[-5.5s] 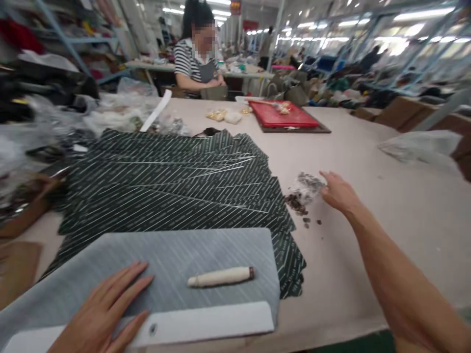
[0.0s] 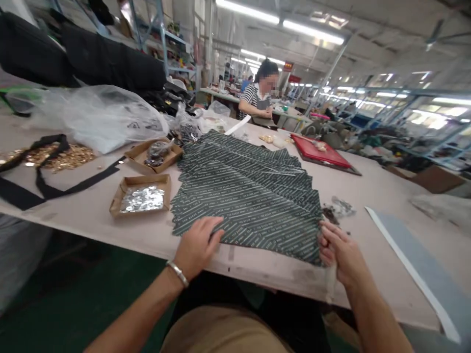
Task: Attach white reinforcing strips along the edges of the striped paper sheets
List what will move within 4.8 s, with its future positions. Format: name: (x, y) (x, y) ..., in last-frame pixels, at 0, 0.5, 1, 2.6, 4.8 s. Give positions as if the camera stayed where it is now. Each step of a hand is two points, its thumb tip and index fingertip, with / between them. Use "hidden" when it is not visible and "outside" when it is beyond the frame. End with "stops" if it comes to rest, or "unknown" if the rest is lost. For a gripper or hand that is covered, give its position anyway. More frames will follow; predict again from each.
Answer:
white-wrapped stick tool with metal tip: (330, 270) (331, 244) hidden (347, 249) (346, 234)
dark striped sheet with white edge strip: (249, 218) (249, 218) (249, 218) hidden (276, 239)
right hand: (319, 229)/(319, 224) (324, 241)/(324, 243) (313, 250)/(316, 253) (339, 231)/(339, 236) (325, 182)/(324, 190)

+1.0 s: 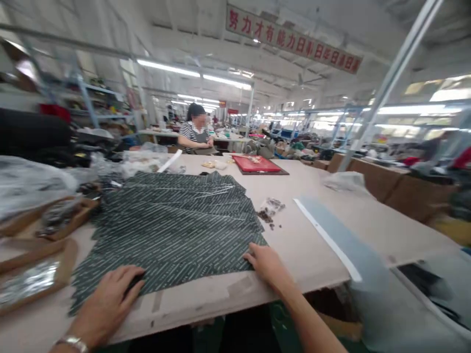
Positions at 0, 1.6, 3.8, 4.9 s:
dark striped sheet with white edge strip: (173, 257) hidden (184, 265) (200, 286)
right hand: (243, 256)/(247, 258) (267, 228)/(270, 232) (235, 193)/(238, 199) (209, 249)/(208, 253)

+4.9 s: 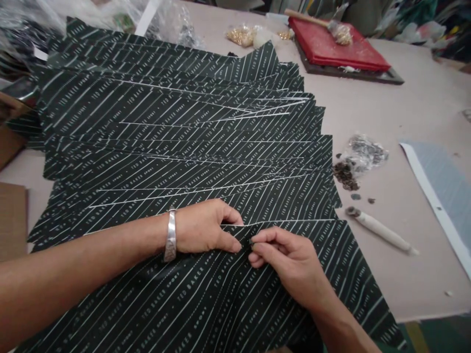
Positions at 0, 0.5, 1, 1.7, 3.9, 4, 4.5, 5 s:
left hand: (241, 249)/(236, 245) (239, 248)/(238, 246) (238, 244)/(240, 244) (232, 246)/(228, 264) unknown
right hand: (252, 243)/(250, 244) (250, 243)/(245, 245) (255, 245)/(246, 233) (250, 251)/(247, 250) (269, 274)/(255, 276) (262, 264)/(251, 265) (251, 252)/(245, 255) (249, 254)/(247, 257)

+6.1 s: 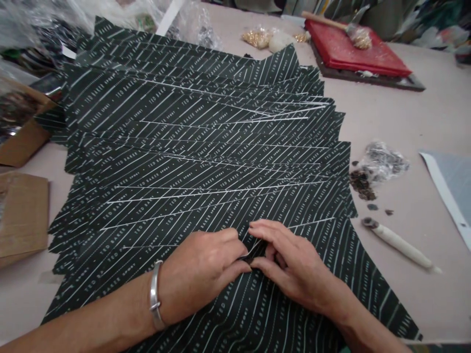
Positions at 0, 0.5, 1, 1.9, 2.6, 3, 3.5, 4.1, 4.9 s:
dark striped sheet with white edge strip: (243, 306) (245, 309) (244, 310) (251, 313) hidden hidden hidden hidden hidden
left hand: (245, 258)/(241, 267) (250, 260)/(244, 265) (241, 268)/(242, 273) (238, 292)/(249, 282) unknown
right hand: (258, 258)/(250, 237) (260, 262)/(257, 266) (259, 270)/(255, 269) (268, 290)/(259, 286) unknown

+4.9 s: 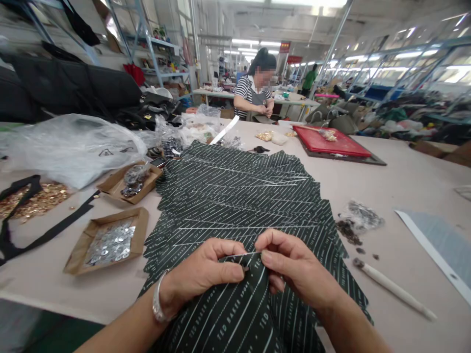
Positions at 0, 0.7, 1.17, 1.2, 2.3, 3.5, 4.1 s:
dark striped sheet with white edge strip: (239, 314) (244, 318) (247, 318) (247, 319) (256, 298) (255, 280) (254, 284)
left hand: (246, 276)/(243, 274) (252, 280)/(254, 282) (257, 282)/(255, 286) (257, 282)/(254, 286) (246, 289)/(253, 291) (254, 318)/(251, 326) (251, 317)/(237, 341)
right hand: (262, 255)/(259, 252) (265, 277)/(263, 279) (269, 276)/(269, 283) (269, 275)/(269, 284) (264, 299)/(274, 309) (275, 320)/(279, 342) (270, 318)/(273, 343)

